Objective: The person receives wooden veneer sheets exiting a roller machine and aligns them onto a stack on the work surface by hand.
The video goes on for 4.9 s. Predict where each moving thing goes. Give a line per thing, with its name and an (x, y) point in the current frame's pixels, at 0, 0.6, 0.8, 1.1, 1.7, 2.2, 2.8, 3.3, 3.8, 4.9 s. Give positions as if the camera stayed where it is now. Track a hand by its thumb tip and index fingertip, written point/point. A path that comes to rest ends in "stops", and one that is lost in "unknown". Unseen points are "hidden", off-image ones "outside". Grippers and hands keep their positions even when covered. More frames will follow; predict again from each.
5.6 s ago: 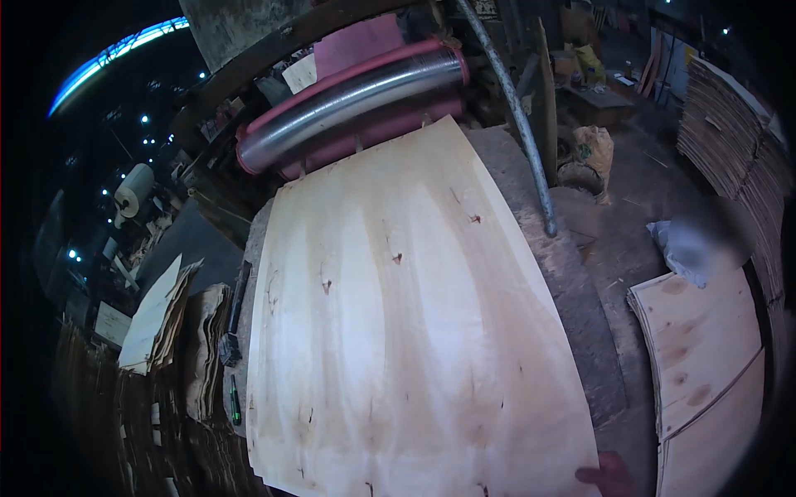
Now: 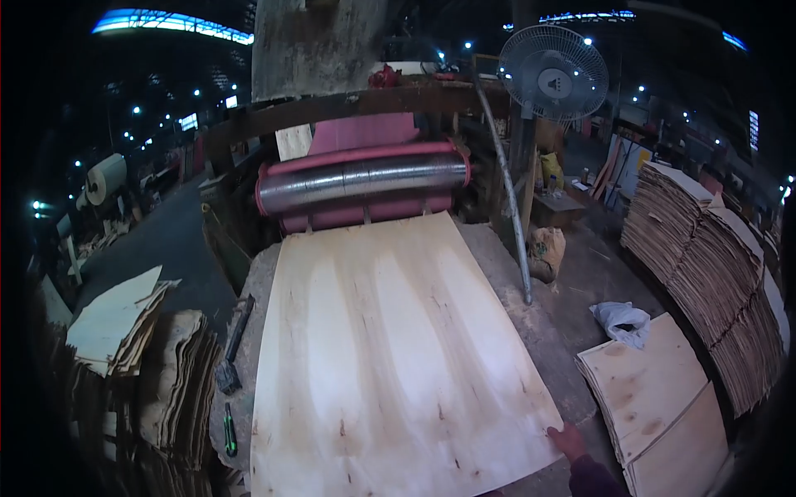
left hand: outside/(368, 496) outside/(364, 493) outside/(345, 491) (358, 495)/outside (334, 477)/(339, 477) (316, 451)/(295, 446) stops
right hand: (551, 432)/(559, 430) (552, 430)/(558, 428) (551, 431)/(557, 429) (553, 431)/(560, 428) (530, 440)/(550, 419) (532, 442)/(552, 422) (534, 419)/(549, 400) stops

